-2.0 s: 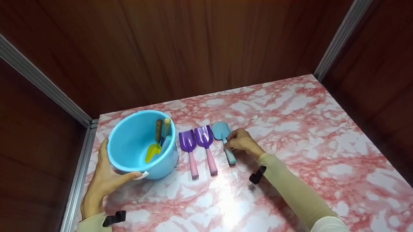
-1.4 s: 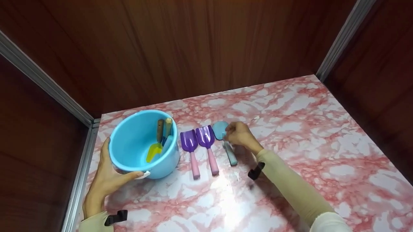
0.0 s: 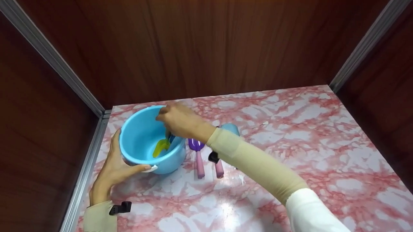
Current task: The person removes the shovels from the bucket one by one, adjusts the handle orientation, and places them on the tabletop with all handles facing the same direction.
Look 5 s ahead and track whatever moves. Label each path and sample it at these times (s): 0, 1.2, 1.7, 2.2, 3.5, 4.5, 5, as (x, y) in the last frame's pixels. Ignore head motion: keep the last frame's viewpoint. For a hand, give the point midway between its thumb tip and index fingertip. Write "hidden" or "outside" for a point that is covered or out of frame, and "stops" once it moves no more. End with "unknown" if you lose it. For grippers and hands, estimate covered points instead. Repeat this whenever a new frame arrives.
yellow shovel with wooden handle: (165, 142) (159, 147) (158, 148) (157, 144) (168, 108) (203, 113) (219, 119)
right hand: (164, 123) (170, 136) (171, 134) (172, 127) (182, 107) (211, 120) (225, 127)

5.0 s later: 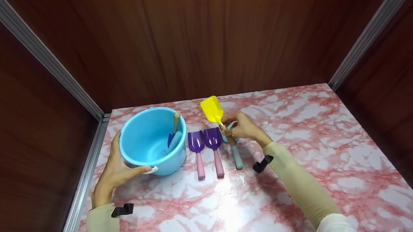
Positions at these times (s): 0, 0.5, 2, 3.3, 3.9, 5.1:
yellow shovel with wooden handle: (218, 120) (234, 128) (253, 139) stops
right hand: (224, 127) (236, 134) (254, 145) (255, 147) (247, 126) (174, 117)

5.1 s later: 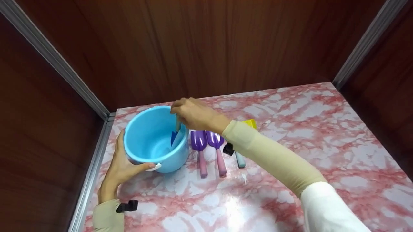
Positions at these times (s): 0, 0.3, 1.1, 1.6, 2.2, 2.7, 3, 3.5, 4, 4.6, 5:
dark blue shovel with wooden handle: (177, 129) (174, 135) (173, 139) (177, 114) (178, 114) (172, 122) (168, 121) (173, 114) (181, 109) (205, 104) (216, 107)
right hand: (177, 116) (175, 123) (178, 128) (177, 130) (176, 127) (173, 119) (172, 114) (183, 109) (195, 107) (214, 107) (224, 111)

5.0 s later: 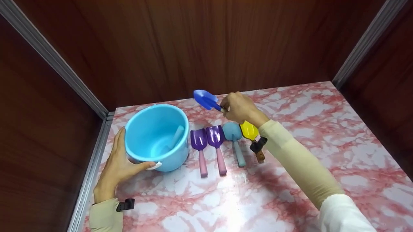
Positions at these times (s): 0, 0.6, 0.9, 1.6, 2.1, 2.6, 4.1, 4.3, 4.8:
dark blue shovel with wooden handle: (216, 106) (242, 115) (251, 117) (257, 122) (262, 130) (270, 134) stops
right hand: (225, 111) (245, 118) (252, 120) (262, 127) (270, 133) (274, 138) (273, 137) (269, 129) (239, 106)

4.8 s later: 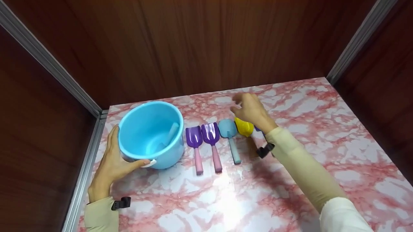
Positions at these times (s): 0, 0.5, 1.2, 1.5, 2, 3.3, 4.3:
light blue pointed shovel: (169, 137) (169, 137) (169, 137) (169, 137) (169, 137) hidden (159, 132)
right hand: (234, 103) (203, 94) (165, 113) (165, 130) (167, 134) unknown

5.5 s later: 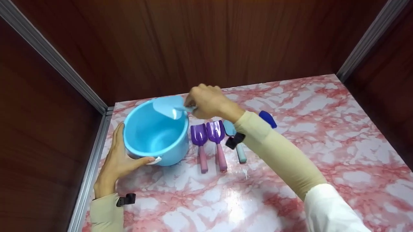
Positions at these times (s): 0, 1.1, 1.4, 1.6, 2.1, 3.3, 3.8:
light blue pointed shovel: (181, 108) (240, 109) (256, 113) (265, 116) (281, 121) (289, 126) (289, 126)
right hand: (193, 107) (247, 111) (260, 114) (269, 117) (284, 123) (292, 128) (292, 127)

